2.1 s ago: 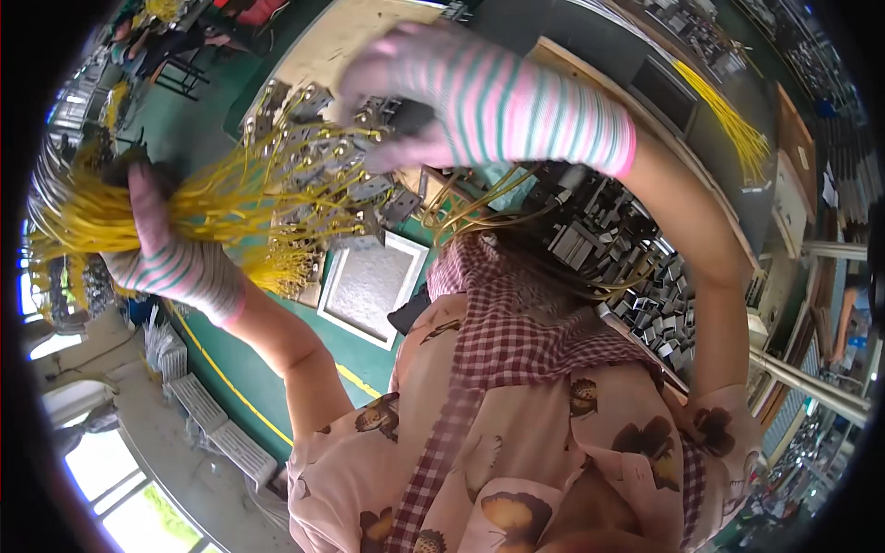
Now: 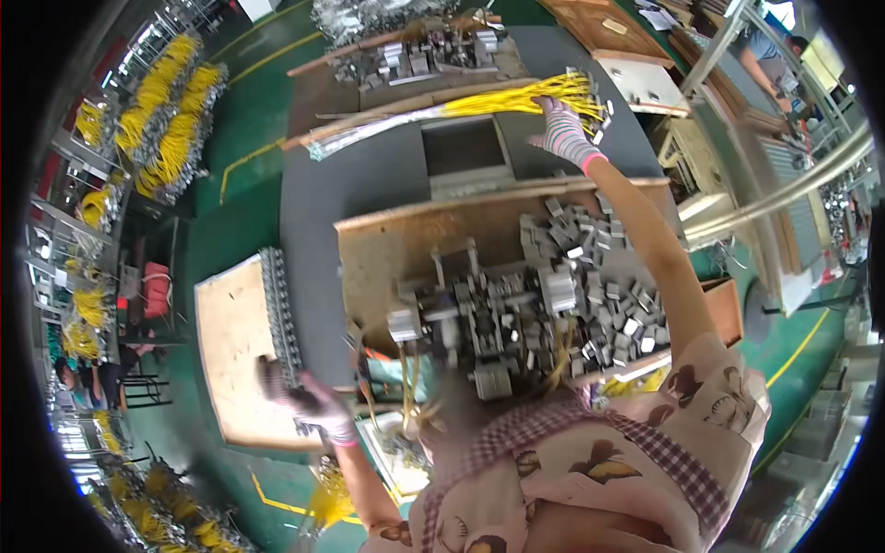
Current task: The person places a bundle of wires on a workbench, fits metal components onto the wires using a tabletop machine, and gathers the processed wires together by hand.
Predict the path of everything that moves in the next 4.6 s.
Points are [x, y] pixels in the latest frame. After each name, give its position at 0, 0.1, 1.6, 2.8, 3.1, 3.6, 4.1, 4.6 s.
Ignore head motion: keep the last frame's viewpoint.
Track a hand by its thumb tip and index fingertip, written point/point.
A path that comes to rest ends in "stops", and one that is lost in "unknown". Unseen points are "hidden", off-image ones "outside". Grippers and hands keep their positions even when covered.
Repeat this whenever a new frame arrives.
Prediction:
bundle of yellow wires: [526, 98] [523, 102] [570, 112] [608, 173] stops
yellow wire: hidden hidden hidden [565, 179] [567, 167] [564, 214] [587, 259] [561, 288]
left hand: [289, 385]/[266, 382] [328, 347]/[309, 336] [479, 117]/[459, 119] [581, 227]/[581, 228] [565, 193]/[570, 196] [562, 257]/[565, 237] [303, 414]/[277, 411] [305, 417]/[285, 404]
right hand: [530, 145]/[539, 104] [526, 134]/[530, 93] [540, 126]/[552, 102] [598, 259]/[595, 232] [607, 247]/[598, 232] [542, 341]/[539, 318] [591, 311]/[588, 305] [574, 320]/[567, 300]

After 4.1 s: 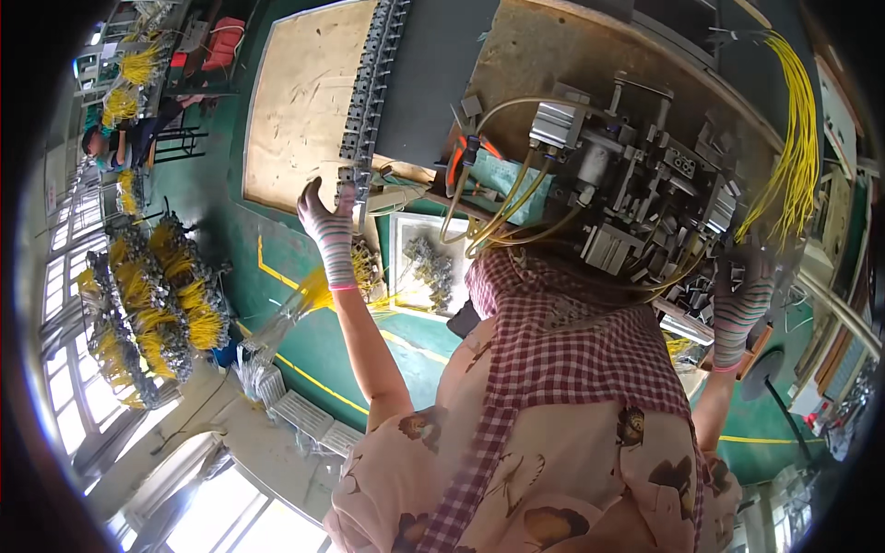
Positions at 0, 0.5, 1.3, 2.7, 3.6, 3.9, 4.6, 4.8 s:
yellow wire: [758, 207] [725, 212] [729, 146] [694, 133] [684, 129] [680, 102] [616, 37] [616, 37]
gray metal housing: [351, 191] [334, 181] [650, 192] [623, 188] [631, 180] [620, 171] [593, 68] [593, 68]
yellow wire: hidden hidden hidden hidden [740, 204] [740, 204] [759, 197] [760, 203]
gray metal housing: hidden hidden hidden hidden hidden hidden [348, 191] [330, 209]
left hand: [348, 185]/[317, 175] [352, 191]/[333, 166] [667, 245]/[677, 146] [625, 199]/[639, 179] [641, 201]/[649, 161] [663, 132]/[661, 125] [343, 201]/[318, 196] [343, 196]/[322, 194]
right hand: [727, 255]/[731, 249] [718, 254]/[716, 227] [676, 218]/[704, 177] [688, 212]/[713, 174] [684, 307]/[716, 270] [679, 262]/[692, 233] [733, 264]/[739, 250] [735, 283]/[747, 266]

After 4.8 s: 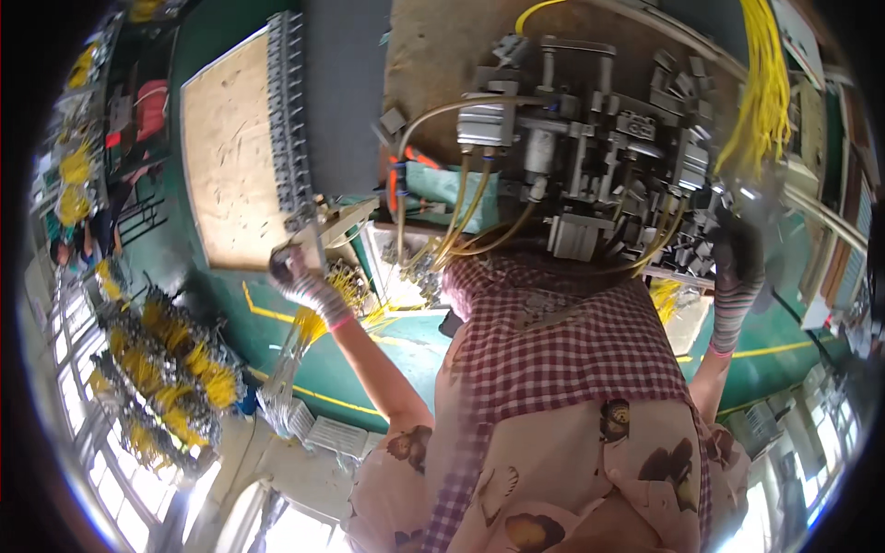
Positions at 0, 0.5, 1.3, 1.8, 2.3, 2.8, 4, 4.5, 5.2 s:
yellow wire: [730, 145] [671, 126] [646, 103] [639, 88] [641, 87] [627, 72] [508, 25] stops
gray metal housing: [290, 259] [576, 190] [572, 177] [569, 158] [570, 161] [549, 114] [460, 84] stops
yellow wire: hidden hidden hidden hidden [731, 132] [746, 166] [708, 177] [667, 142] [674, 136]
gray metal housing: hidden hidden hidden hidden hidden hidden [420, 180] [581, 204] [579, 202]
left hand: [298, 243]/[278, 246] [610, 246]/[597, 136] [608, 194]/[594, 160] [581, 189]/[592, 157] [580, 175]/[587, 147] [606, 120]/[598, 100] [450, 215]/[438, 147] [617, 269]/[619, 159] [613, 262]/[628, 159]
right hand: [717, 236]/[728, 215] [638, 221]/[655, 172] [598, 216]/[620, 153] [595, 178]/[603, 129] [716, 171]/[730, 157] [718, 261]/[716, 221] [689, 253]/[695, 210] [628, 238]/[655, 188] [627, 242]/[654, 189]

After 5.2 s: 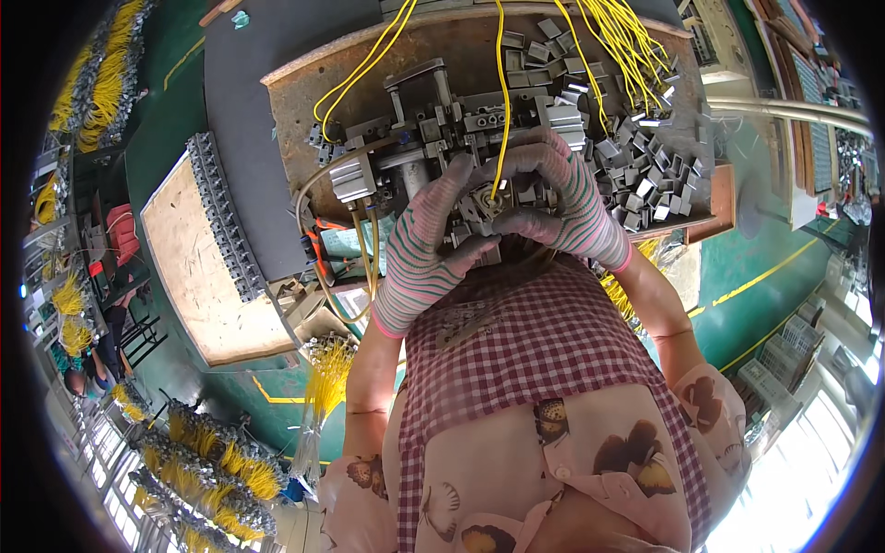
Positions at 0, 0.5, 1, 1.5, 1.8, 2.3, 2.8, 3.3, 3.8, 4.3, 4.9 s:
yellow wire: [506, 111] [499, 111] [500, 106] [473, 75] [473, 74] [473, 73] [331, 67] hidden hidden hidden hidden
gray metal housing: [477, 210] [472, 205] [472, 209] [463, 171] [465, 176] [459, 171] [400, 153] [328, 136] stops
yellow wire: hidden hidden hidden hidden [581, 57] [614, 79] [569, 65] [570, 41] [526, 90] [506, 103] [479, 68]
gray metal housing: hidden hidden hidden hidden hidden hidden hidden [255, 311] [420, 201] [469, 196] [457, 160]
left hand: [502, 255]/[460, 156] [501, 252]/[454, 147] [493, 243]/[460, 166] [463, 198]/[447, 168] [460, 190]/[457, 168] [473, 180]/[446, 141] [306, 79]/[293, 67] [249, 302]/[248, 299] [431, 234]/[395, 168] [496, 229]/[466, 147] [461, 193]/[449, 164]
right hand: [496, 232]/[495, 171] [489, 229]/[486, 168] [487, 229]/[486, 165] [476, 185]/[465, 132] [574, 117]/[591, 93] [641, 149]/[630, 129] [643, 184]/[618, 158] [656, 157]/[615, 134] [489, 187]/[495, 138] [487, 203]/[492, 149] [473, 183]/[465, 128]

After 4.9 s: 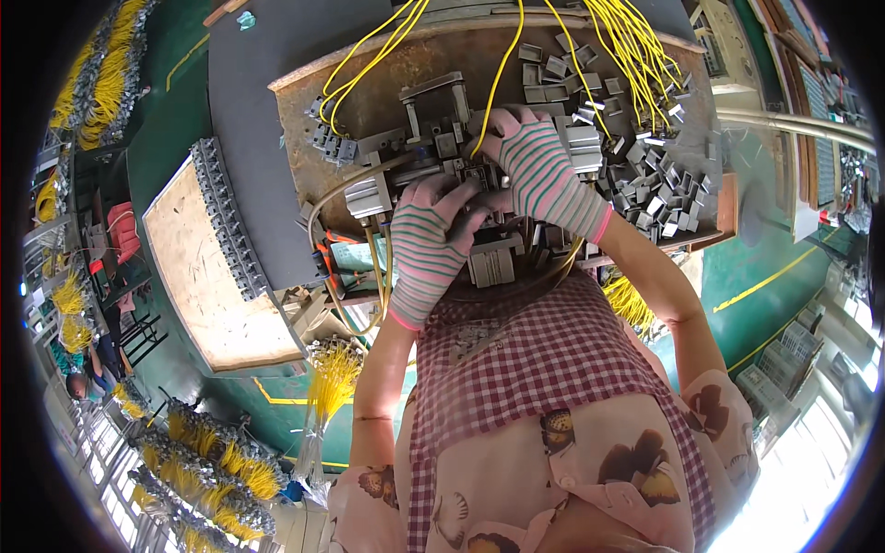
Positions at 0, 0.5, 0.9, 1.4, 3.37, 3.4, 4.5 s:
yellow wire: [578, 69] [585, 71] [582, 105] [592, 81] [492, 93] [491, 93] [357, 74]
gray metal housing: hidden hidden hidden [231, 254] [482, 196] [482, 195] [476, 187]
left hand: [477, 211]/[466, 182] [478, 202]/[472, 174] [490, 174]/[472, 138] [232, 233]/[207, 234] [495, 211]/[472, 170] [488, 208]/[465, 169] [472, 200]/[469, 179]
right hand: [487, 199]/[481, 144] [613, 138]/[612, 119] [611, 223]/[605, 192] [618, 203]/[613, 190] [494, 229]/[487, 157] [493, 223]/[488, 155] [642, 114]/[649, 97]

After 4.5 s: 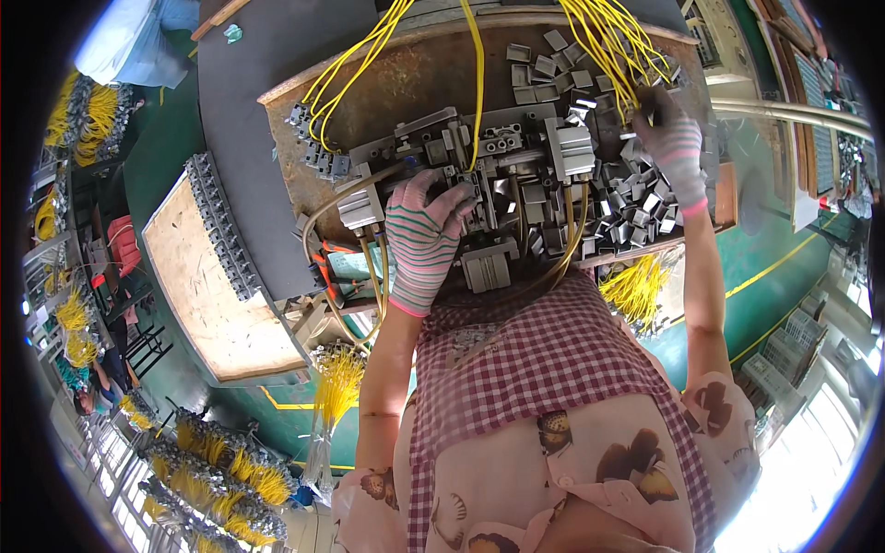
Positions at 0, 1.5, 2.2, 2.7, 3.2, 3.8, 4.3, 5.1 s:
gray metal housing: [472, 191] [334, 162] stops
yellow wire: [622, 76] [629, 126] [518, 141] [470, 115] [456, 86] [448, 91] [287, 84] hidden
gray metal housing: hidden [241, 312] [495, 229] [474, 207] [469, 189] [451, 180] [274, 138] [274, 138]
yellow wire: hidden hidden hidden hidden hidden [618, 120] [617, 120] [548, 143]
gray metal housing: hidden hidden hidden hidden hidden hidden [217, 239] [442, 237]
left hand: [467, 207]/[462, 186] [239, 307]/[231, 307] [517, 272]/[491, 184] [487, 225]/[465, 189] [467, 213]/[464, 190] [463, 183]/[451, 152] [234, 222]/[217, 217] [457, 273]/[417, 192]
right hand: [636, 112]/[642, 95] [690, 206]/[653, 185] [508, 252]/[514, 200] [487, 247]/[481, 180] [531, 157]/[535, 122] [628, 237]/[622, 195] [621, 225]/[619, 204] [513, 253]/[517, 206]

